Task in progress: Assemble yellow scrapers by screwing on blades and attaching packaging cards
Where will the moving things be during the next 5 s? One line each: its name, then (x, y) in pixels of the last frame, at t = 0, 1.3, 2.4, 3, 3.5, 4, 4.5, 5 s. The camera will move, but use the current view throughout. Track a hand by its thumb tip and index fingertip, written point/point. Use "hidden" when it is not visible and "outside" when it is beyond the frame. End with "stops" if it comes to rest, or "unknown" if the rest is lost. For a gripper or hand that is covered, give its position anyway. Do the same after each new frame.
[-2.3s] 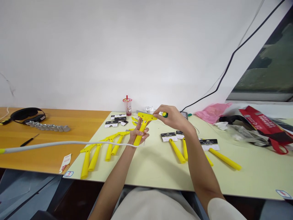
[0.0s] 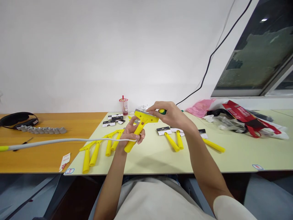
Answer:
yellow scraper: (138, 130) (137, 128) (126, 122) (130, 125) (131, 124) (132, 126) stops
green and yellow screwdriver: (162, 111) (159, 111) (148, 127) (150, 128) (148, 128) (148, 129) (149, 130) (160, 122)
metal scraper blade: (145, 112) (144, 112) (128, 109) hidden hidden hidden hidden hidden
left hand: (141, 137)/(140, 117) (139, 135)/(138, 116) (129, 127)/(123, 112) (132, 128)/(127, 113) (134, 128)/(129, 114) (135, 128)/(131, 115) stops
right hand: (150, 111)/(146, 114) (147, 111)/(145, 113) (149, 120)/(151, 122) (150, 121)/(153, 122) (148, 123)/(150, 124) (147, 124)/(150, 124) (148, 124)/(151, 124) (163, 115)/(165, 116)

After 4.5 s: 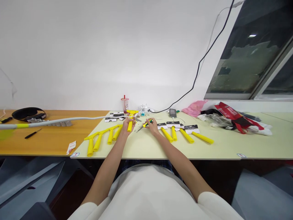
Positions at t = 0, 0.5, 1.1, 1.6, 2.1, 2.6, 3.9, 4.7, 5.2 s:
yellow scraper: (131, 120) (132, 120) (137, 120) stops
green and yellow screwdriver: (146, 124) (157, 116) (150, 97) (145, 99) (144, 101) (145, 100) (145, 100) (144, 101) (142, 101)
left hand: (134, 120)/(130, 112) (135, 120)/(132, 111) (138, 121)/(137, 111) stops
right hand: (146, 118)/(149, 119) (159, 109)/(161, 111) (150, 91)/(153, 91) (143, 96)/(146, 94) (143, 97)/(145, 96) (142, 98)/(144, 96) (143, 98)/(145, 96) (141, 100)/(143, 97) (141, 102)/(139, 93)

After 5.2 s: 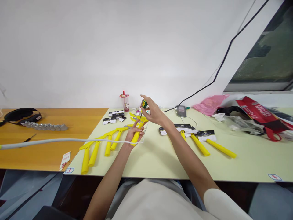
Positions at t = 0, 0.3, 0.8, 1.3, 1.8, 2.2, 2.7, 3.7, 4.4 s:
green and yellow screwdriver: (143, 107) (144, 106) (143, 108) (144, 107) (147, 104) (155, 99) (148, 103) (151, 101) (144, 107)
right hand: (142, 108)/(139, 95) (142, 108)/(139, 98) (141, 110)/(139, 101) (141, 109)/(138, 102) (144, 105)/(146, 95) (155, 94)/(159, 88) (146, 103)/(149, 94) (151, 101)/(154, 89) (140, 110)/(140, 102)

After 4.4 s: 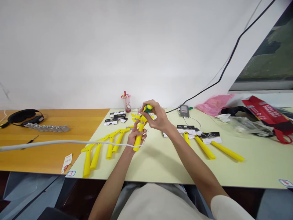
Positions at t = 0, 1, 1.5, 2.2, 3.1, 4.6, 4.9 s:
yellow scraper: (140, 131) (141, 131) (142, 131) (141, 130) (140, 130) (128, 125) (128, 126)
green and yellow screwdriver: (147, 110) (146, 111) (149, 111) (148, 111) (149, 109) (142, 125) (141, 125)
left hand: (143, 133)/(140, 119) (145, 133)/(141, 120) (145, 133)/(140, 119) (145, 131)/(139, 121) (145, 131)/(138, 119) (131, 128)/(123, 114) (131, 128)/(124, 114)
right hand: (143, 113)/(143, 104) (141, 114)/(143, 107) (141, 113)/(145, 107) (141, 113)/(146, 110) (143, 111)/(147, 108) (139, 127)/(140, 124) (138, 128)/(139, 125)

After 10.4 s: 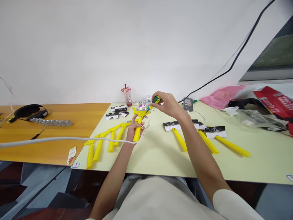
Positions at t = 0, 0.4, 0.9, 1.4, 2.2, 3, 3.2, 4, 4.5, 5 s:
yellow scraper: (139, 124) (139, 124) (139, 123) (139, 124) (138, 124) (145, 129) (145, 129) (144, 129) (144, 129) (142, 127)
green and yellow screwdriver: (153, 103) (152, 103) (155, 98) (156, 102) (154, 104) (153, 100) (152, 101) (153, 101) (150, 105) (147, 107)
left hand: (142, 125)/(138, 113) (143, 126)/(138, 112) (142, 126)/(137, 113) (142, 126)/(138, 112) (142, 126)/(138, 111) (147, 131)/(148, 116) (147, 130)/(148, 116) (148, 131)/(148, 116) (147, 132)/(148, 115) (145, 129)/(143, 115)
right hand: (148, 103)/(152, 101) (149, 104)/(149, 100) (150, 97)/(154, 94) (150, 104)/(153, 103) (145, 108)/(150, 107) (151, 96)/(152, 92) (149, 96)/(150, 94) (148, 96)/(151, 93) (142, 104)/(147, 97) (143, 108)/(141, 103)

